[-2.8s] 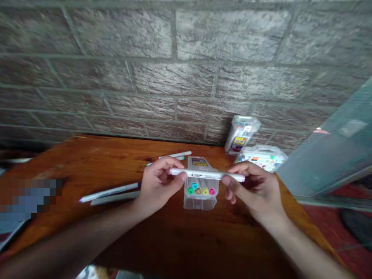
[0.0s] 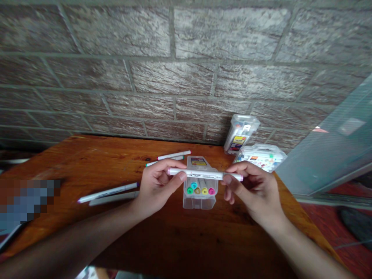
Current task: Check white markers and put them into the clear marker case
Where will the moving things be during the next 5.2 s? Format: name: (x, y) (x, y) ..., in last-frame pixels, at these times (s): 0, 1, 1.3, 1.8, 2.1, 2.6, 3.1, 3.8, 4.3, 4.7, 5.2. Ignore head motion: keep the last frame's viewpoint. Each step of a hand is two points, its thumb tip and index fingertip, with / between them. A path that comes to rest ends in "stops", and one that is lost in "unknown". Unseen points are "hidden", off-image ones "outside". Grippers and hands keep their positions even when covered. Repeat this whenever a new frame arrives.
white marker with light pink ends: (205, 174) (206, 175) (206, 176) (205, 174) (205, 175) (206, 174) (206, 173) (205, 168) stops
left hand: (188, 173)/(186, 170) (188, 174)/(187, 171) (187, 174)/(187, 170) (182, 171)/(185, 168) (187, 174)/(187, 169) (182, 172)/(186, 169) (186, 171)/(188, 167) (178, 165)/(181, 163) (172, 160)/(178, 154) stops
right hand: (223, 176)/(225, 175) (224, 176)/(226, 177) (222, 177)/(227, 177) (230, 172)/(227, 173) (223, 178)/(223, 173) (225, 175)/(224, 173) (224, 175)/(223, 171) (231, 168)/(232, 168) (237, 163)/(230, 158) (239, 167)/(231, 159) (240, 164)/(232, 160)

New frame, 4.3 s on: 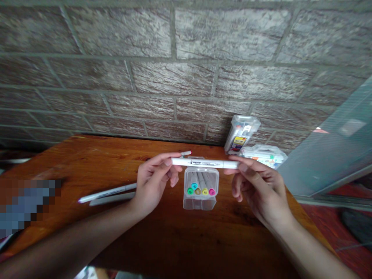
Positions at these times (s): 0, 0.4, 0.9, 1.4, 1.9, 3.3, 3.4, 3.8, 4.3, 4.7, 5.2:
white marker with light pink ends: (205, 164) (206, 164) (205, 165) (206, 166) (206, 166) (209, 157) (211, 153) (200, 121) (199, 115) (203, 130) (205, 135)
left hand: (173, 160)/(179, 154) (173, 161)/(180, 155) (172, 161)/(180, 157) (172, 162)/(179, 158) (170, 163)/(179, 158) (191, 149)/(190, 143) (194, 145)/(193, 138) (204, 110)/(197, 100) (206, 118)/(200, 100) (209, 135)/(205, 118) (216, 138)/(203, 121)
right hand: (239, 163)/(231, 158) (240, 167)/(232, 159) (242, 165)/(233, 161) (242, 166)/(234, 162) (244, 166)/(235, 160) (230, 170)/(224, 160) (229, 169)/(224, 159) (204, 139)/(201, 134) (208, 125)/(195, 123) (200, 128)/(197, 123) (197, 132)/(193, 129)

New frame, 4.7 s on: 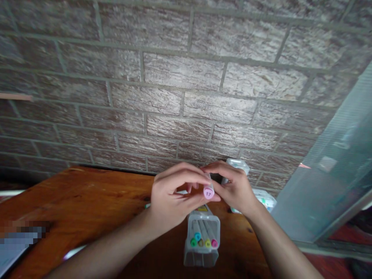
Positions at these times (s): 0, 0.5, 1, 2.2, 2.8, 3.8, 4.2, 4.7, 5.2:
white marker with light pink ends: (208, 186) (211, 193) (212, 196) (213, 197) stops
left hand: (214, 194)/(213, 186) (221, 202)/(212, 191) (221, 203)/(215, 192) (223, 205)/(217, 194) (225, 207)/(217, 196) (226, 208)/(218, 197) (224, 207)/(217, 198) stops
right hand: (204, 180)/(201, 175) (202, 184)/(199, 182) stops

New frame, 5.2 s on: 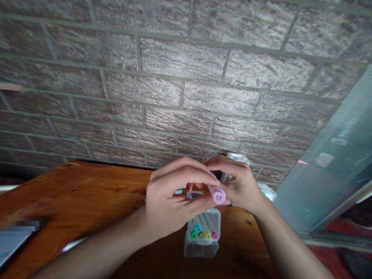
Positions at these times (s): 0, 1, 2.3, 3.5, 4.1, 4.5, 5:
white marker with light pink ends: (216, 191) (216, 191) (213, 186) (222, 174) (212, 187) (205, 171) (215, 186)
left hand: (227, 198)/(220, 188) (230, 200)/(222, 188) (228, 194)/(219, 184) (208, 179)/(205, 174) (208, 179)/(213, 182) (208, 175)/(214, 175) (211, 180)/(217, 183)
right hand: (204, 179)/(202, 175) (204, 180)/(202, 176) (206, 176)/(203, 173) (218, 181)/(219, 175) (211, 189)/(205, 186) (208, 186)/(206, 168) (213, 187)/(206, 178)

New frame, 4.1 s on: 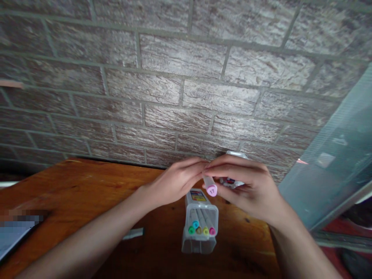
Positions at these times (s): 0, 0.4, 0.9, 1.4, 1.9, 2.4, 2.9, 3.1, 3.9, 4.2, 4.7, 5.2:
white marker with light pink ends: (209, 184) (203, 168) (212, 182) (213, 180) (230, 177) (222, 160) (242, 159) (235, 162) (223, 159) (209, 174) (205, 185) (205, 181)
left hand: (206, 176)/(211, 179) (205, 172)/(212, 172) (208, 177)/(214, 180) (210, 177)/(208, 175) (206, 172)/(202, 162) (213, 183)/(207, 167) (207, 174)/(208, 169) (215, 181)/(214, 174) (201, 168)/(203, 167) (204, 172)/(202, 172) (202, 173)/(206, 178) (206, 176)/(209, 181)
right hand: (208, 185)/(202, 181) (205, 182)/(203, 164) (209, 183)/(203, 174) (207, 184)/(203, 173) (224, 184)/(219, 176) (231, 157)/(226, 152) (246, 165)/(246, 152) (245, 159)/(240, 148) (221, 164)/(222, 157) (205, 178)/(200, 170) (203, 185)/(195, 179) (204, 183)/(199, 178)

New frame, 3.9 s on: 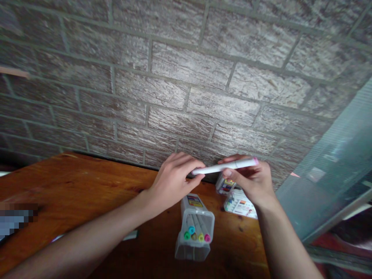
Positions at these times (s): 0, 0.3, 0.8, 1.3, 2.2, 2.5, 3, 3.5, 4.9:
white marker with light pink ends: (224, 167) (210, 180) (205, 190) (206, 186) (208, 188) (208, 188) (208, 188) (208, 187) (233, 193)
left hand: (202, 173)/(204, 173) (204, 177)/(202, 177) (203, 178)/(206, 183) (206, 182)/(209, 186) (204, 181)/(211, 185) (205, 181)/(212, 185) (204, 182)/(210, 186) (206, 182)/(210, 186) (210, 192)/(215, 190)
right hand: (222, 172)/(224, 164) (206, 183)/(202, 176) (204, 191)/(197, 184) (206, 189)/(202, 183) (208, 188)/(203, 183) (207, 188)/(203, 182) (207, 188)/(203, 182) (207, 188)/(203, 182) (254, 205)/(251, 197)

